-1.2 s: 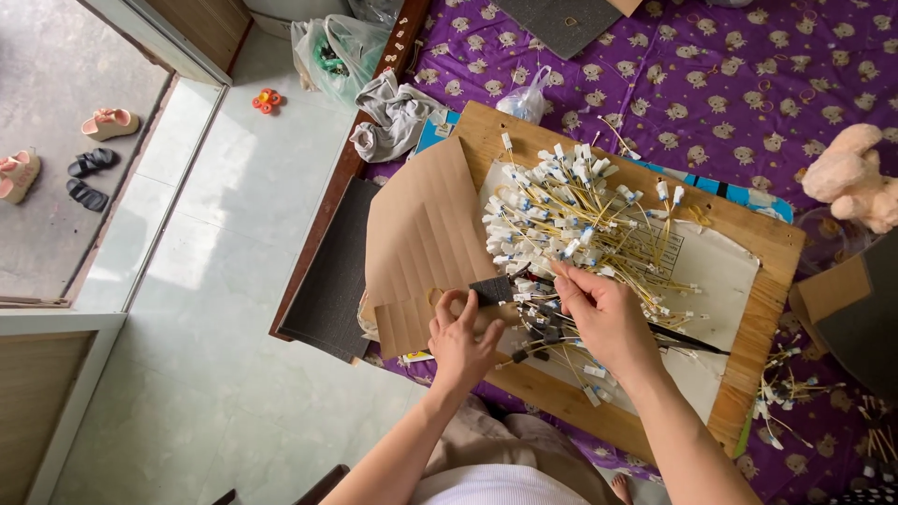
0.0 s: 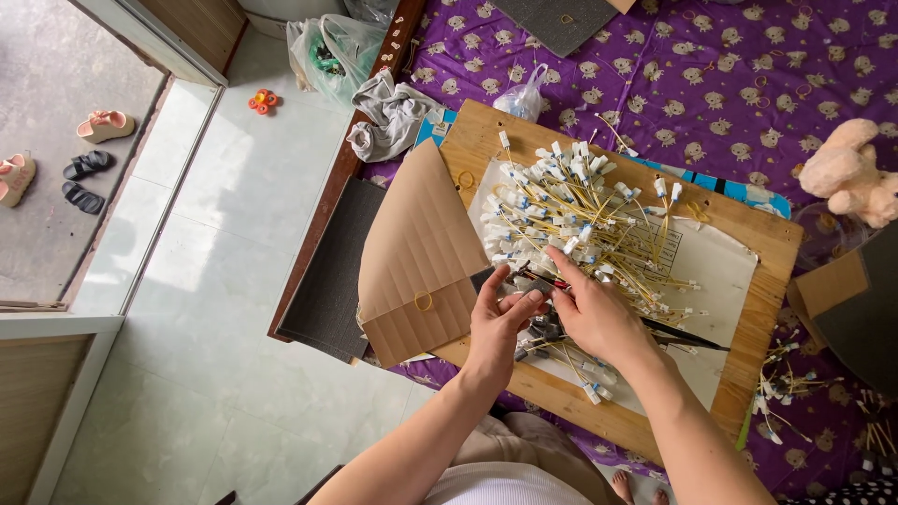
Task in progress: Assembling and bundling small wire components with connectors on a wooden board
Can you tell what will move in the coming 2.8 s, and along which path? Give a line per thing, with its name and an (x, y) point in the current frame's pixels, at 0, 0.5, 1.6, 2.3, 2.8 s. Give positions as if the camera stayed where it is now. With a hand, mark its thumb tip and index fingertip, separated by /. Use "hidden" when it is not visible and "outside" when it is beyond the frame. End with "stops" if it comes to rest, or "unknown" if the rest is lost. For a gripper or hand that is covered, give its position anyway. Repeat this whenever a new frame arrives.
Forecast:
thin wire with small connector: (542, 276) (548, 278) (549, 305) (546, 313) (549, 302)
left hand: (542, 292)/(508, 271) (544, 286)/(495, 264) (543, 328)/(535, 295) (522, 313)/(511, 251) (541, 328)/(533, 321)
right hand: (558, 292)/(548, 243) (556, 294)/(556, 275) (558, 311)/(554, 316) (547, 321)/(546, 331) (556, 298)/(558, 299)

